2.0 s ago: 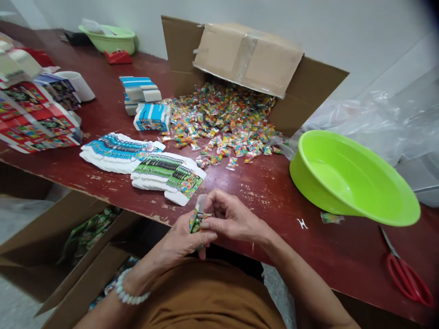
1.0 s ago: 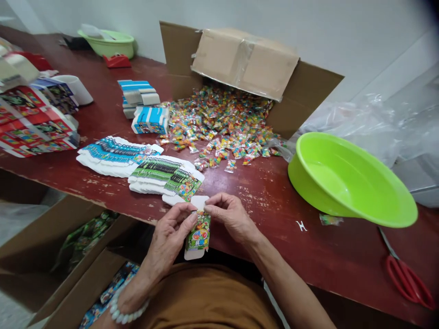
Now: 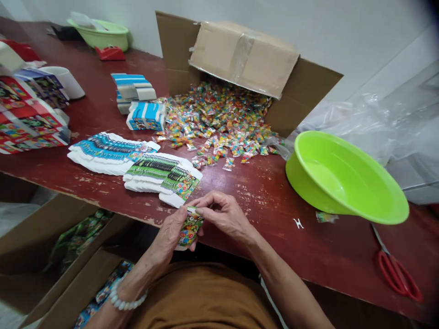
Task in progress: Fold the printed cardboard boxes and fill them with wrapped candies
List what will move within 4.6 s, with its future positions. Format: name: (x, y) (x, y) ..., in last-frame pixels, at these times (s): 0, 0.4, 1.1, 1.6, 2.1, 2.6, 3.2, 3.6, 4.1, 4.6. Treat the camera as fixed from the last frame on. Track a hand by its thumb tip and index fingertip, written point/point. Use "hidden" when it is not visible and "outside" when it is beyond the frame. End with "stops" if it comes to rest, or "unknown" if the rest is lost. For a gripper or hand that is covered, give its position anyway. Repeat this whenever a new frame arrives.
green printed candy box: (190, 228) (197, 230) (161, 247) (190, 221) (196, 225) (190, 231) (178, 237) (169, 239) (163, 238) (168, 237)
wrapped candy: hidden hidden (234, 169) (209, 194) (203, 211) hidden hidden hidden hidden hidden
left hand: (188, 204)/(204, 206) (203, 220)/(204, 210) (168, 248)/(178, 234) (196, 228)/(196, 211) (204, 233)/(205, 209) (194, 210)/(202, 214) (178, 206)/(194, 205) (163, 208)/(192, 205) (165, 205)/(181, 198) (32, 214)/(24, 201)
right hand: (196, 210)/(198, 213) (215, 179)/(215, 173) (229, 173)/(230, 165) (216, 184)/(217, 183) (208, 203)/(206, 203) (197, 214)/(196, 212) (183, 225)/(181, 221) (172, 216)/(171, 222) (162, 230)/(158, 220) (188, 185)/(200, 174)

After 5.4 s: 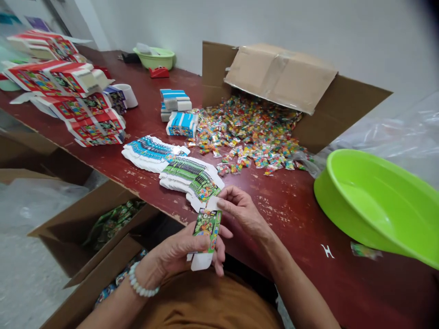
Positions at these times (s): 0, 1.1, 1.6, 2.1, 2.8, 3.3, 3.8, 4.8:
green printed candy box: (206, 231) (216, 220) (211, 228) (205, 229) (204, 230) (201, 228) (200, 249) (190, 234)
left hand: (211, 240)/(229, 236) (219, 220)/(201, 196) (213, 218)/(208, 210) (205, 203)/(217, 225) (205, 207)/(212, 229) (202, 204)/(210, 231) (206, 236)/(208, 233) (200, 232)/(199, 214)
right hand: (217, 202)/(220, 200) (221, 203)/(226, 190) (218, 208)/(218, 199) (216, 207)/(216, 214) (213, 208)/(209, 214) (207, 209)/(204, 215) (222, 180)/(215, 171) (195, 216)/(198, 224)

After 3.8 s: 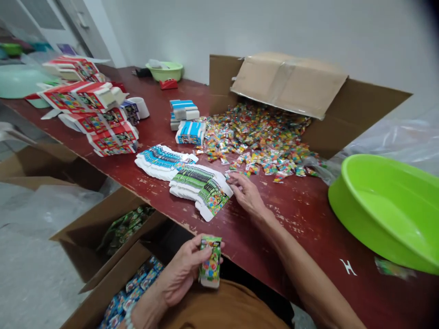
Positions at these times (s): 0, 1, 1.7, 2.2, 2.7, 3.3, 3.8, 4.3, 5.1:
green printed candy box: (211, 260) (200, 245) (199, 250) (198, 250) hidden hidden hidden hidden hidden
green printed candy box: (213, 197) (213, 197) (213, 197) (213, 197) (213, 197) (215, 199) (222, 211) (228, 242) (221, 239)
left hand: (216, 248)/(218, 243) (211, 244)/(209, 223) (196, 213)/(211, 214) (203, 218)/(212, 211) unknown
right hand: (231, 188)/(224, 178) (205, 226)/(208, 234) (206, 233)/(200, 235) (202, 242)/(200, 237) (218, 200)/(229, 183) (221, 204)/(228, 193) (230, 209)/(232, 204) (225, 231)/(227, 220) (223, 233)/(229, 218)

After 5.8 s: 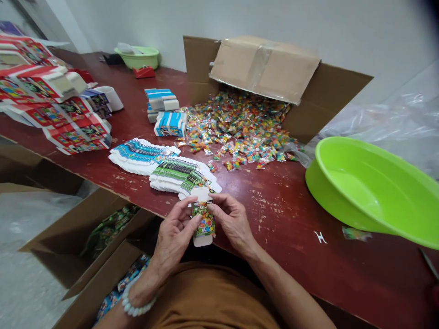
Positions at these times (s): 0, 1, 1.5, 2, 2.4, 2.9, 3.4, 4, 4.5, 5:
green printed candy box: (203, 220) (198, 228) (200, 232) (169, 274) (162, 243) (180, 235) (175, 234) (178, 238) (169, 232) hidden
green printed candy box: (198, 183) (198, 183) (198, 183) (198, 183) (198, 183) (198, 183) (198, 183) (198, 183) (198, 183) (200, 198)
wrapped candy: hidden hidden hidden (235, 167) (217, 190) hidden hidden hidden hidden hidden
left hand: (204, 216)/(197, 200) (198, 203)/(215, 223) (206, 210)/(210, 205) (169, 269)/(173, 252) (179, 240)/(182, 228) (193, 241)/(194, 219) (181, 211)/(197, 207) (179, 206)/(202, 204) (174, 209)/(183, 200) unknown
right hand: (209, 206)/(209, 199) (204, 207)/(205, 209) (209, 214)/(208, 218) (234, 169)/(232, 163) (223, 184)/(223, 182) (194, 213)/(189, 218) (196, 211)/(196, 199) (188, 218)/(188, 221) (190, 218)/(190, 211) (206, 195)/(219, 188)

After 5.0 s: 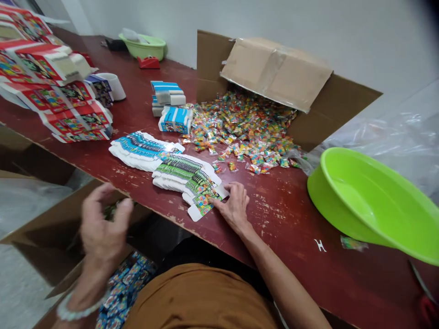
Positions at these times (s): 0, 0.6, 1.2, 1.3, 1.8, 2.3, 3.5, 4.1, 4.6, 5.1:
green printed candy box: (206, 198) (208, 244) (215, 238) (217, 244) (218, 247) (217, 232) (209, 240) (210, 234) (214, 250) (158, 254)
right hand: (212, 195)/(224, 189) (214, 212)/(211, 206) (211, 235)/(212, 222) (216, 235)/(216, 229) (222, 245)/(227, 244) unknown

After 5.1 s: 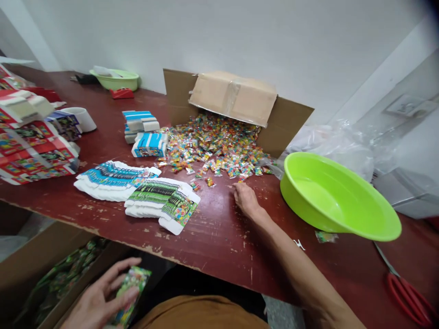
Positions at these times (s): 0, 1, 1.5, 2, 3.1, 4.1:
green printed candy box: (128, 297) (189, 262) (183, 260) (181, 260) hidden hidden
green printed candy box: (180, 208) (180, 208) (180, 208) (180, 208) (181, 212) (187, 259)
wrapped candy: (233, 187) (190, 235) hidden hidden hidden hidden
left hand: (146, 282)/(142, 264) (200, 262)/(198, 241) (185, 236)/(195, 241) (178, 228)/(198, 233) unknown
right hand: (237, 192)/(231, 188) (200, 225)/(194, 217) (189, 243)/(185, 233) (187, 241)/(188, 242) (187, 212)/(198, 198) (197, 234)/(197, 219)

